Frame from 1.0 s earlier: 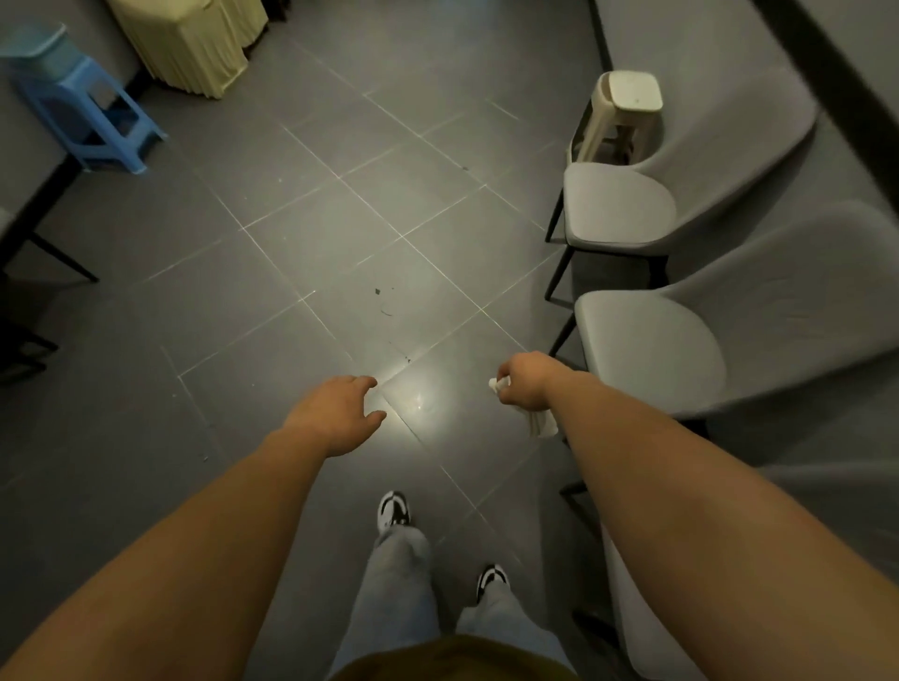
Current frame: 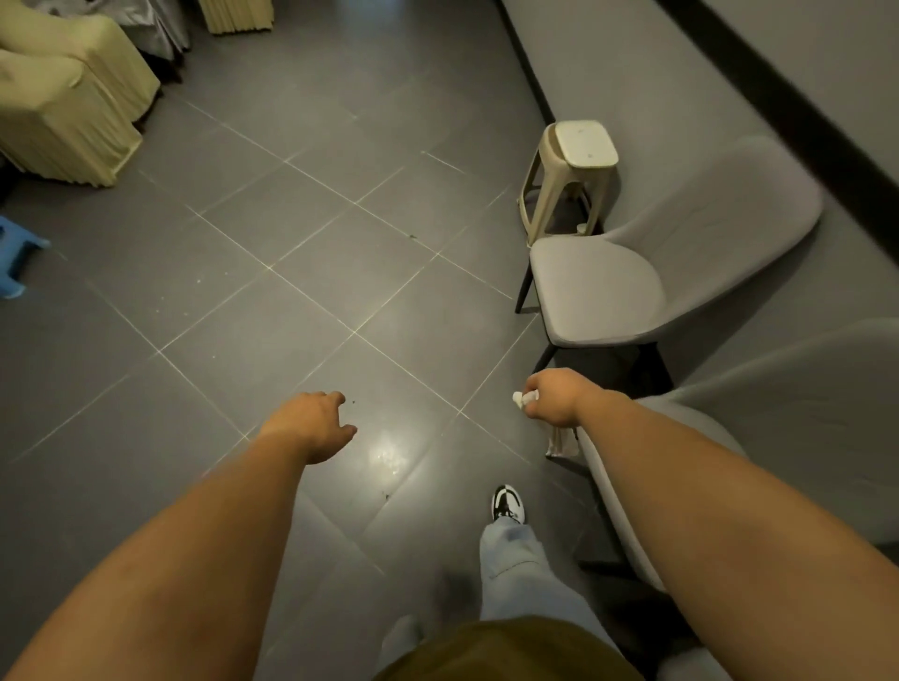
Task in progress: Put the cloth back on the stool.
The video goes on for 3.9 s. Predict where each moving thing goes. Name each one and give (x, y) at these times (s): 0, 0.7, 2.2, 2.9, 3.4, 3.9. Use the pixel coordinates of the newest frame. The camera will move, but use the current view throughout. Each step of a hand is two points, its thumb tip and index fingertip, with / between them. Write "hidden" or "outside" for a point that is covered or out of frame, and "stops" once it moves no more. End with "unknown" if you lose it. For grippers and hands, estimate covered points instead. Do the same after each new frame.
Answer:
small white cloth: (553, 427) (528, 223) (540, 58) (594, 71) (634, 65) (610, 84)
left hand: (355, 424)/(341, 396) (418, 214)/(407, 204) (493, 24)/(496, 24) (576, 27)/(583, 31) (587, 37)/(593, 42) (594, 42)/(601, 47)
right hand: (526, 408)/(527, 402) (505, 206)/(508, 212) (535, 48)/(538, 56) (596, 59)/(599, 70) (636, 57)/(645, 62) (592, 79)/(604, 90)

